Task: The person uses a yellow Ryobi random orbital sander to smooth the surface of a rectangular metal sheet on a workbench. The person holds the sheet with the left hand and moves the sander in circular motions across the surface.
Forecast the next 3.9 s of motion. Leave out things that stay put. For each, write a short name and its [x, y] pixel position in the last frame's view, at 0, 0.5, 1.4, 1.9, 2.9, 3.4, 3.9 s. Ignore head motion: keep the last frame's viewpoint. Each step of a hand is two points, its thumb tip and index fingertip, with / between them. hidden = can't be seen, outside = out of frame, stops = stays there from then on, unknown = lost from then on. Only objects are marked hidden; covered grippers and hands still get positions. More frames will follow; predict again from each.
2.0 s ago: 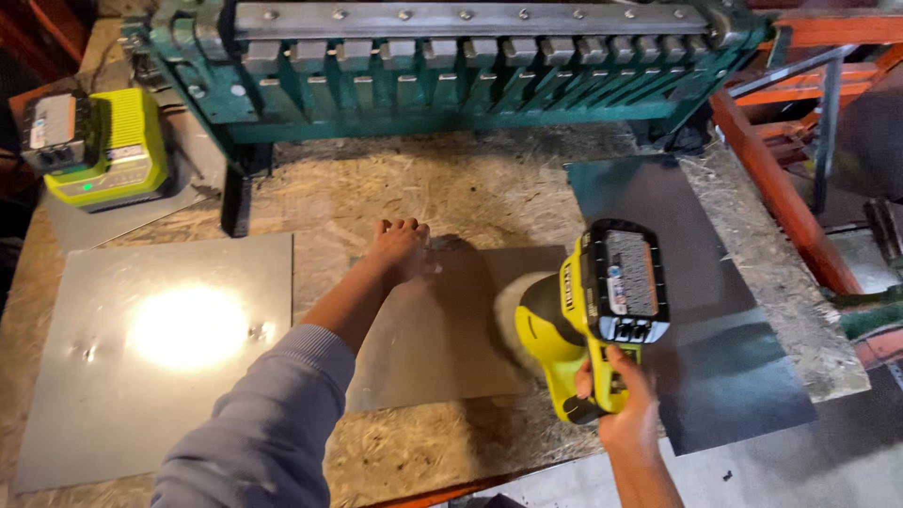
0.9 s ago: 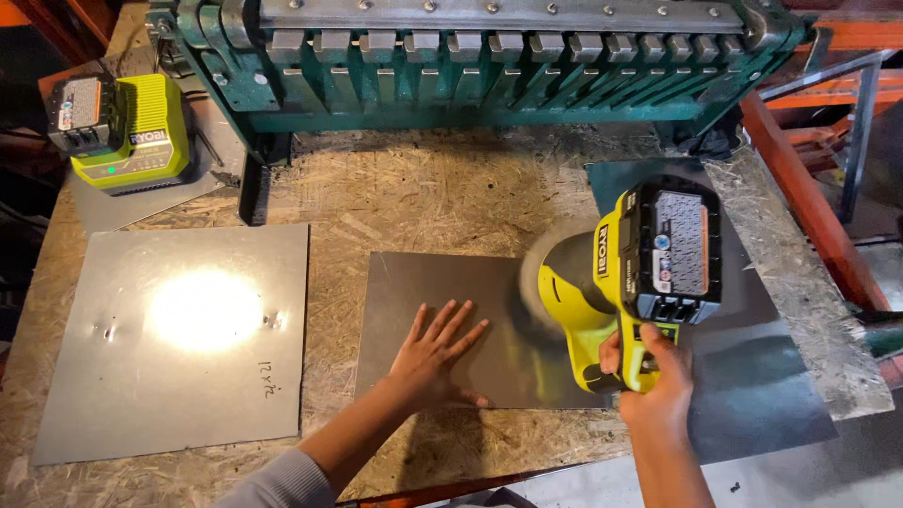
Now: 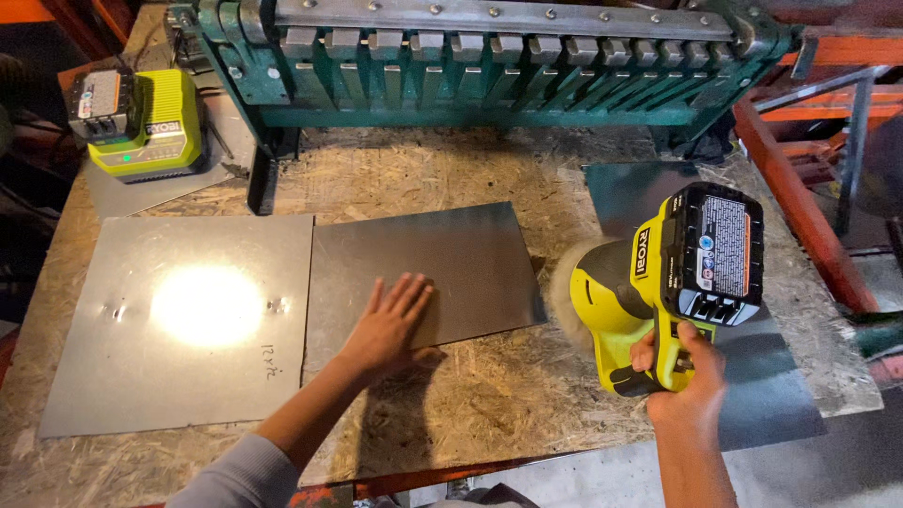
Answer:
yellow Ryobi orbital sander: [652, 289] [621, 288] [646, 296] [737, 289] [672, 308] [620, 269] [575, 249]
small dark rectangular metal sheet: [416, 281] [412, 274] [394, 230] [489, 254] [468, 260] [468, 270] [461, 272]
left hand: [440, 352]/[429, 285] [435, 333]/[451, 310] [463, 282]/[448, 248] [497, 254]/[552, 228] [479, 201]/[489, 188] [414, 310]/[402, 262] [440, 377]/[424, 320]
right hand: [684, 329]/[666, 344] [654, 326]/[638, 336] [678, 334]/[659, 346] [762, 330]/[727, 350] [707, 358]/[671, 382] [649, 306]/[626, 325] [600, 268]/[592, 276]

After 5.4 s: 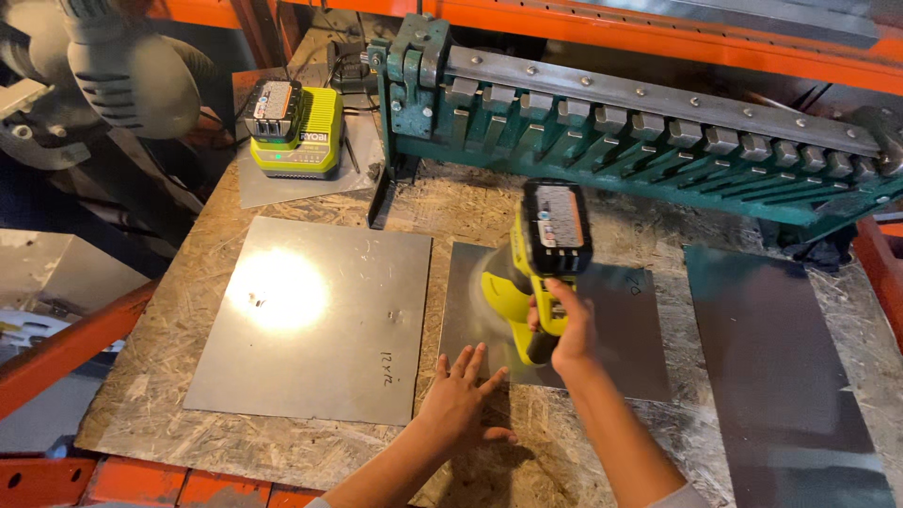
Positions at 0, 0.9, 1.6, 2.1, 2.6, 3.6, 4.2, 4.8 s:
yellow Ryobi orbital sander: [533, 271] [620, 286] [598, 293] [501, 262] [523, 269] [568, 293] [600, 299] [640, 308]
right hand: [552, 282]/[540, 300] [639, 299]/[629, 305] [623, 312]/[609, 318] [517, 280]/[507, 300] [543, 286]/[530, 306] [588, 307]/[571, 327] [624, 311]/[612, 323] [666, 324]/[654, 331]

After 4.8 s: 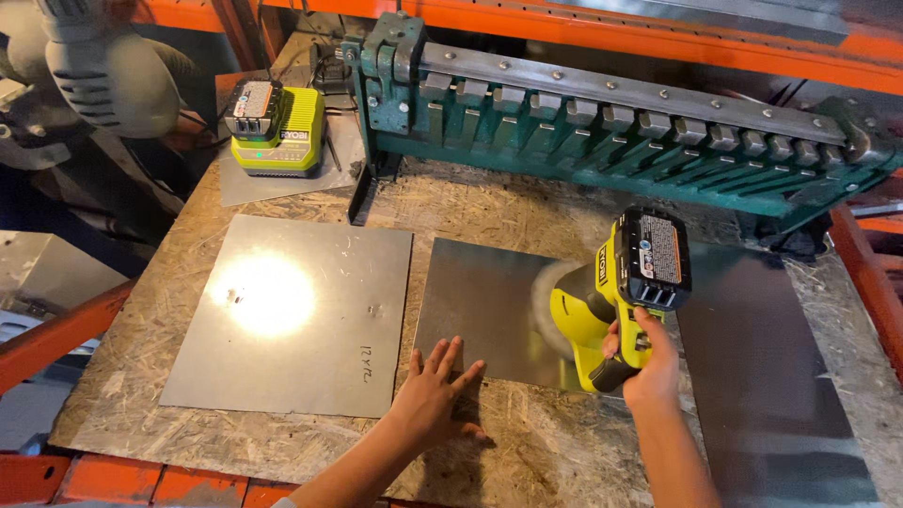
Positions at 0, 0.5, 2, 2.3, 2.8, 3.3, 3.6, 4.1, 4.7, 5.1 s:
yellow Ryobi orbital sander: [614, 298] [616, 305] [467, 314] [492, 310] [573, 322] [639, 333] [609, 326] [522, 299] [564, 299] [617, 300]
left hand: [484, 438]/[484, 361] [483, 436]/[484, 362] [426, 426]/[396, 366] [433, 422]/[403, 362] [454, 420]/[430, 358] [459, 419]/[438, 358] [459, 418]/[437, 357] [459, 423]/[436, 359] stops
right hand: [639, 312]/[628, 320] [641, 318]/[631, 325] [494, 340]/[485, 359] [516, 335]/[501, 355] [603, 342]/[586, 355] [674, 355]/[654, 364] [641, 349]/[627, 356] [541, 318]/[529, 332] [586, 316]/[576, 327] [636, 315]/[623, 319]

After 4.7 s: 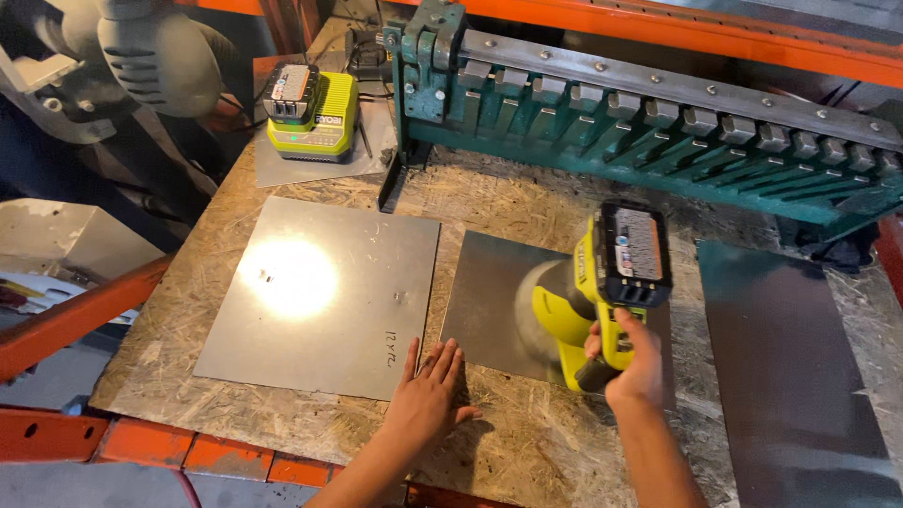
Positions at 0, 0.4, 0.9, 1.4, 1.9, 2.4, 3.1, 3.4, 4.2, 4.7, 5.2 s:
yellow Ryobi orbital sander: [597, 295] [652, 299] [660, 298] [565, 266] [502, 255] [516, 276] [601, 290] [638, 296] [649, 315] [568, 301] [531, 298]
right hand: [620, 313]/[608, 324] [672, 316]/[657, 318] [684, 317]/[673, 314] [584, 281]/[574, 289] [519, 267]/[511, 287] [536, 296]/[524, 313] [626, 308]/[614, 311] [658, 313]/[649, 314] [671, 339]/[661, 341] [596, 323]/[581, 330] [558, 321]/[543, 339]

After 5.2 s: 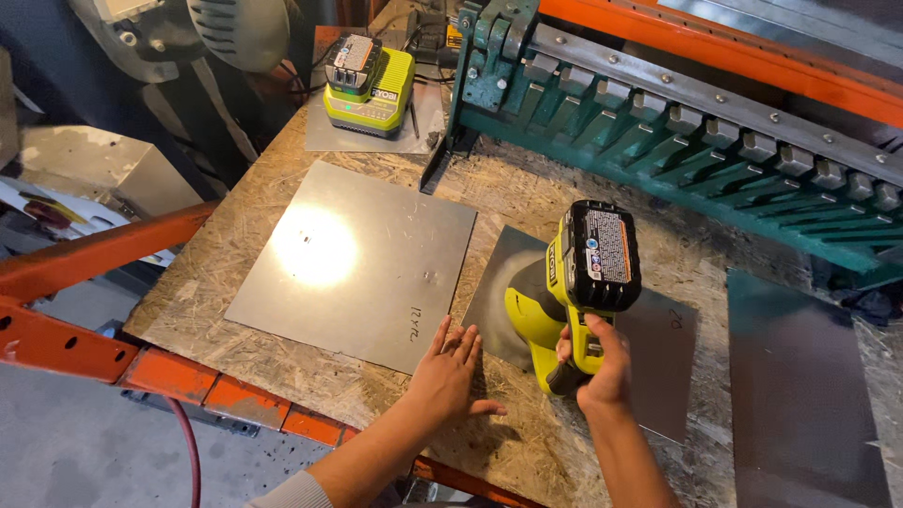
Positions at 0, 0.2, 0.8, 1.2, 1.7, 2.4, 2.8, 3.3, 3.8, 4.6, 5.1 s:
yellow Ryobi orbital sander: [566, 294] [573, 300] [624, 325] [681, 349] [722, 371] [630, 329] [579, 306] [551, 297] [568, 304] [649, 341] [694, 355]
right hand: [590, 319]/[571, 335] [598, 325]/[580, 339] [649, 352]/[628, 360] [707, 374]/[685, 378] [748, 398]/[730, 394] [655, 359]/[641, 358] [604, 335]/[579, 350] [574, 326]/[557, 343] [591, 333]/[568, 349] [672, 370]/[651, 377] [720, 385]/[698, 383]

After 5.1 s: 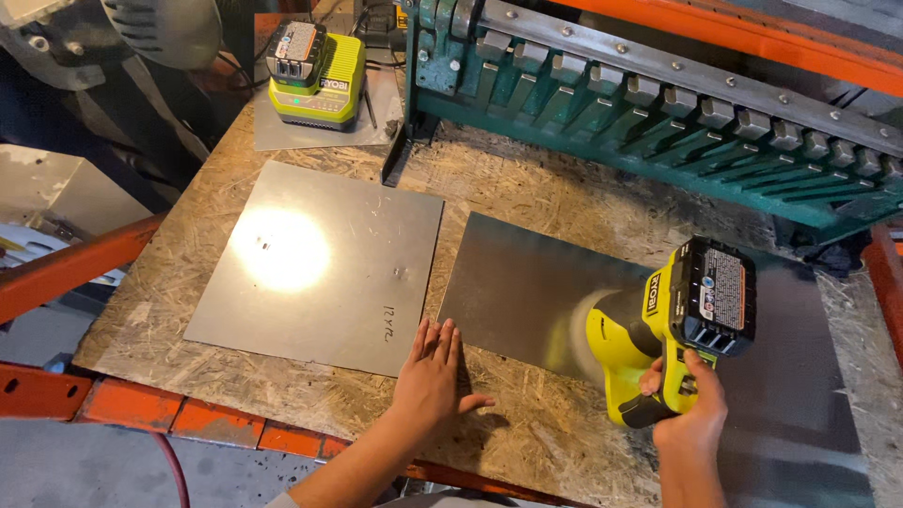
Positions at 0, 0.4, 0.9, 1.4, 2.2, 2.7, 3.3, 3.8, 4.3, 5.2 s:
yellow Ryobi orbital sander: [665, 329] [651, 328] [574, 310] [525, 274] [520, 233] [609, 260] [679, 282] [561, 268] [519, 270] [698, 335]
right hand: [691, 356]/[671, 355] [678, 356]/[660, 363] [597, 339]/[572, 354] [547, 297]/[529, 317] [540, 244]/[529, 260] [633, 274]/[621, 278] [699, 299]/[689, 297] [588, 290]/[575, 296] [539, 296]/[521, 314] [717, 363]/[701, 361]

